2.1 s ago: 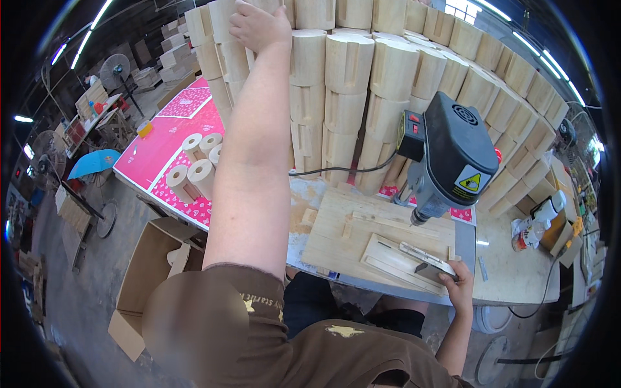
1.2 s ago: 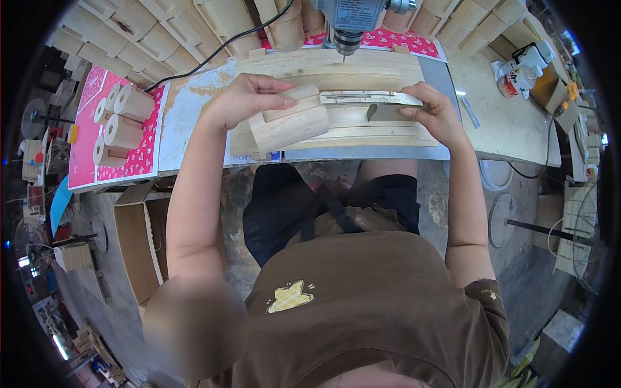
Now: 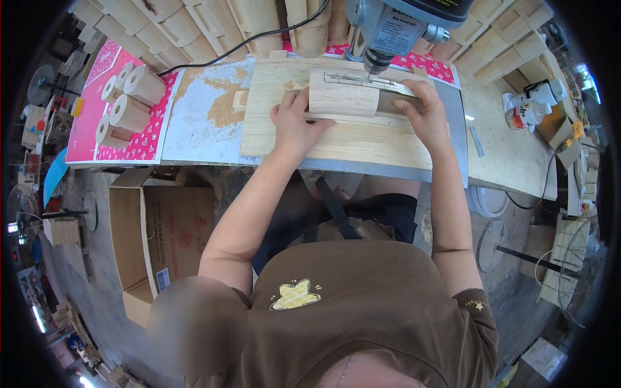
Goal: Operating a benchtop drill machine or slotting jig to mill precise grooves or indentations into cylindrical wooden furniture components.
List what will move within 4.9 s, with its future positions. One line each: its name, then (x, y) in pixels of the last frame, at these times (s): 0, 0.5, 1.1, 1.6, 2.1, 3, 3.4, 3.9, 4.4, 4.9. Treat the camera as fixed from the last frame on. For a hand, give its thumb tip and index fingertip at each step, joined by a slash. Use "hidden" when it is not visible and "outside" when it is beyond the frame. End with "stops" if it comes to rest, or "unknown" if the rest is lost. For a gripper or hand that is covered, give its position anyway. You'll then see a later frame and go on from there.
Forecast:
grooved wooden cylinder: (343, 94) (345, 93) (342, 95) (370, 95) (380, 94) (353, 102) (287, 120) (311, 118) (330, 116) (361, 95)
wooden jig with metal guide: (386, 104) (389, 106) (386, 106) (409, 109) (418, 108) (397, 114) (385, 130) (387, 130) (387, 132) (402, 106)
metal drill press feed lever: hidden hidden (439, 64) (468, 31) (450, 65) hidden hidden hidden hidden hidden
left hand: (333, 125)/(312, 88) (332, 120)/(318, 95) (328, 121)/(315, 97) (352, 126)/(337, 91) (363, 122)/(350, 89) (332, 125)/(321, 107) (270, 117)/(261, 122) (293, 95)/(285, 116) (312, 89)/(303, 114) (343, 125)/(327, 93)
right hand: (398, 102)/(402, 82) outside (429, 93)/(428, 94) (498, 6)/(485, 16) (446, 92)/(437, 86) (408, 114)/(416, 100) (418, 128)/(424, 115) (420, 128)/(426, 113) (418, 131)/(424, 116) (411, 106)/(418, 87)

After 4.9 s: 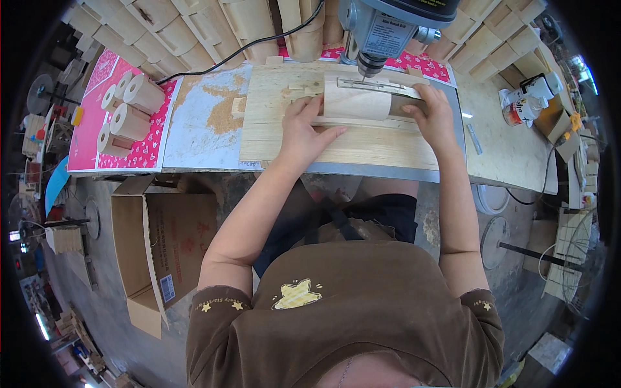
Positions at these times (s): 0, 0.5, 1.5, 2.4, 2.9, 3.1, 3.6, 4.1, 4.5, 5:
grooved wooden cylinder: (357, 98) (338, 99) (358, 99) (363, 99) (341, 106) (291, 116) (347, 123) (345, 95) stops
wooden jig with metal guide: (398, 108) (383, 108) (400, 110) (405, 111) (394, 113) (383, 121) (389, 134) (388, 106) stops
left hand: (340, 128)/(324, 97) (326, 125)/(311, 95) (344, 125)/(328, 95) (349, 126)/(333, 99) (321, 129)/(313, 110) (272, 135)/(266, 128) (320, 111)/(313, 124) (334, 128)/(309, 90) (324, 128)/(306, 92) (325, 129)/(308, 92)
right hand: (407, 107)/(413, 88) outside outside outside (409, 109)/(414, 95) (410, 119)/(416, 105) (396, 127)/(399, 109) (395, 104)/(399, 80) unknown

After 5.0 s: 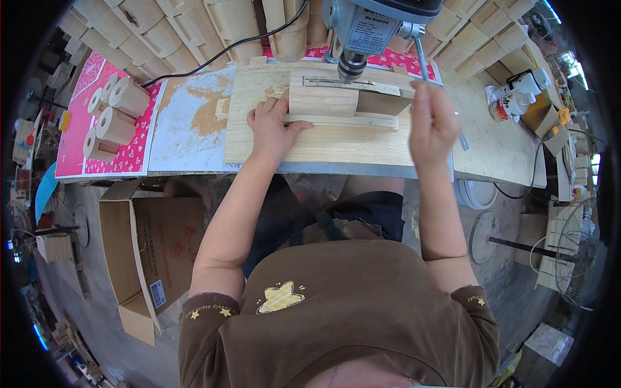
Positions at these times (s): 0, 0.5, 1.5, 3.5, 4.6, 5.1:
grooved wooden cylinder: (324, 93) (335, 93) (347, 94) hidden (128, 121) (128, 121)
grooved wooden cylinder: hidden hidden hidden hidden (254, 60) (292, 144)
wooden jig with metal guide: (369, 104) (378, 105) (388, 105) (353, 134) (354, 133) (363, 140)
metal drill press feed lever: (421, 58) (440, 13) (437, 8) hidden hidden hidden
left hand: (309, 128)/(292, 91) (320, 126)/(303, 91) (330, 125)/(313, 91) unknown
right hand: (414, 90)/(414, 91) outside outside (395, 135)/(400, 120) (393, 132)/(397, 115) (392, 129)/(391, 112)

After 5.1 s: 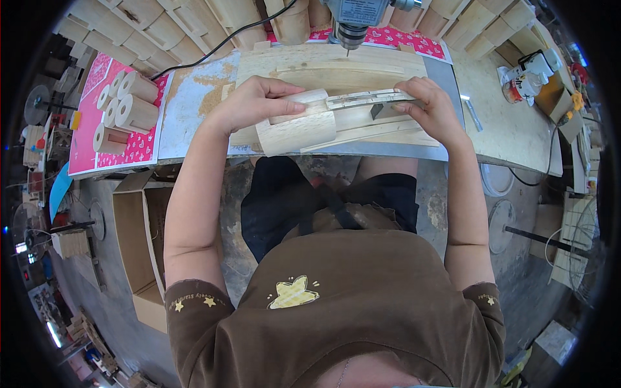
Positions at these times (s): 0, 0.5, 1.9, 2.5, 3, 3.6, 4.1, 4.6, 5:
grooved wooden cylinder: (296, 122) (335, 112) (326, 75) (358, 74) (360, 74) (351, 73) (293, 91) (329, 96) (342, 74)
wooden jig with metal guide: (371, 118) (382, 118) (374, 83) (402, 85) (401, 85) (396, 83) (376, 92) (377, 102) (386, 83)
metal drill press feed lever: hidden hidden (421, 19) (423, 28) (425, 34) hidden hidden hidden hidden
left hand: (301, 105)/(301, 94) (265, 63)/(285, 71) (314, 108)/(294, 74) (341, 104)/(323, 71) (345, 105)/(325, 72) (337, 101)/(324, 78) (277, 117)/(267, 102) (302, 74)/(300, 98) (334, 114)/(315, 80)
right hand: (401, 106)/(399, 89) (389, 115)/(390, 95) (433, 45)/(430, 53) unknown

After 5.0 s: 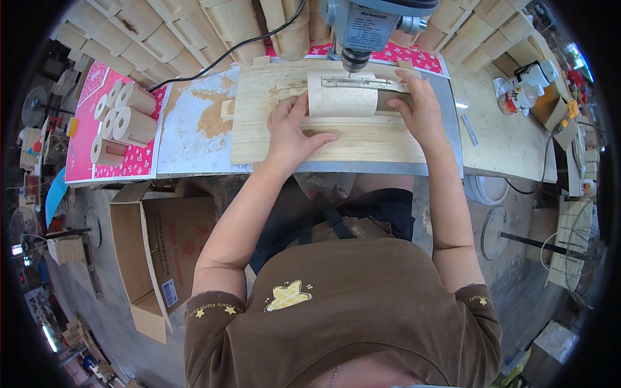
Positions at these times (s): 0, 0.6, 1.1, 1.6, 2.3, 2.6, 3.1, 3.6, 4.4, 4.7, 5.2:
grooved wooden cylinder: (343, 94) (326, 93) (328, 94) (356, 92) (355, 94) (354, 94) (323, 101) (292, 125) (301, 116) (301, 121) (345, 95)
wooden jig with metal guide: (385, 102) (373, 101) (374, 103) (401, 103) (395, 102) (398, 104) (380, 107) (368, 126) (374, 120) (370, 126) (388, 103)
left hand: (334, 134)/(315, 98) (313, 126)/(298, 94) (314, 126)/(300, 95) (337, 124)/(323, 91) (338, 123)/(321, 92) (339, 122)/(325, 93) (307, 125)/(299, 109) (268, 108)/(268, 126) (280, 96)/(276, 117) (281, 97)/(278, 118) (330, 136)/(312, 102)
right hand: (393, 99)/(398, 72) outside (406, 88)/(405, 87) outside (408, 87)/(408, 85) outside (401, 106)/(405, 88) (394, 119)/(399, 102) (403, 118)/(407, 103) (399, 119)/(401, 101) (392, 101)/(397, 76)

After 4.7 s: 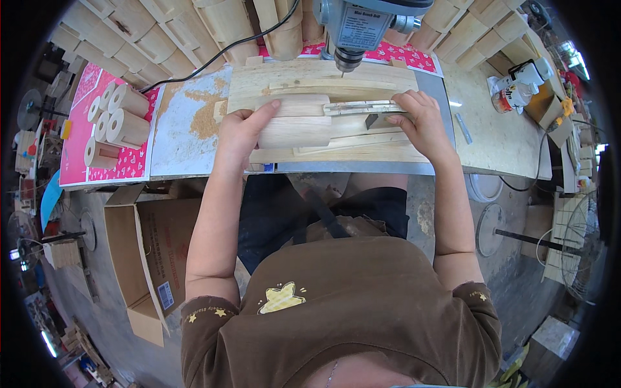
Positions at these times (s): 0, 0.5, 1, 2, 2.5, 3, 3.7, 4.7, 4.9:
grooved wooden cylinder: (294, 121) (338, 95) (323, 94) (340, 94) (350, 95) (352, 91) (254, 121) (121, 128) (121, 128)
wooden jig with metal guide: (364, 125) (381, 103) (369, 101) (384, 103) (391, 102) (395, 102) (372, 122) (362, 127) (360, 131)
left hand: (274, 98)/(270, 119) (324, 136)/(305, 102) (306, 125)/(291, 96) (321, 123)/(306, 95) (330, 122)/(315, 93) (333, 121)/(315, 92) (244, 156)/(228, 131) (67, 53)/(50, 63) unknown
right hand: (393, 118)/(395, 100) (385, 100)/(390, 75) outside outside (403, 88)/(401, 89) outside (409, 122)/(411, 110) (409, 138)/(412, 126) (406, 139)/(411, 127)

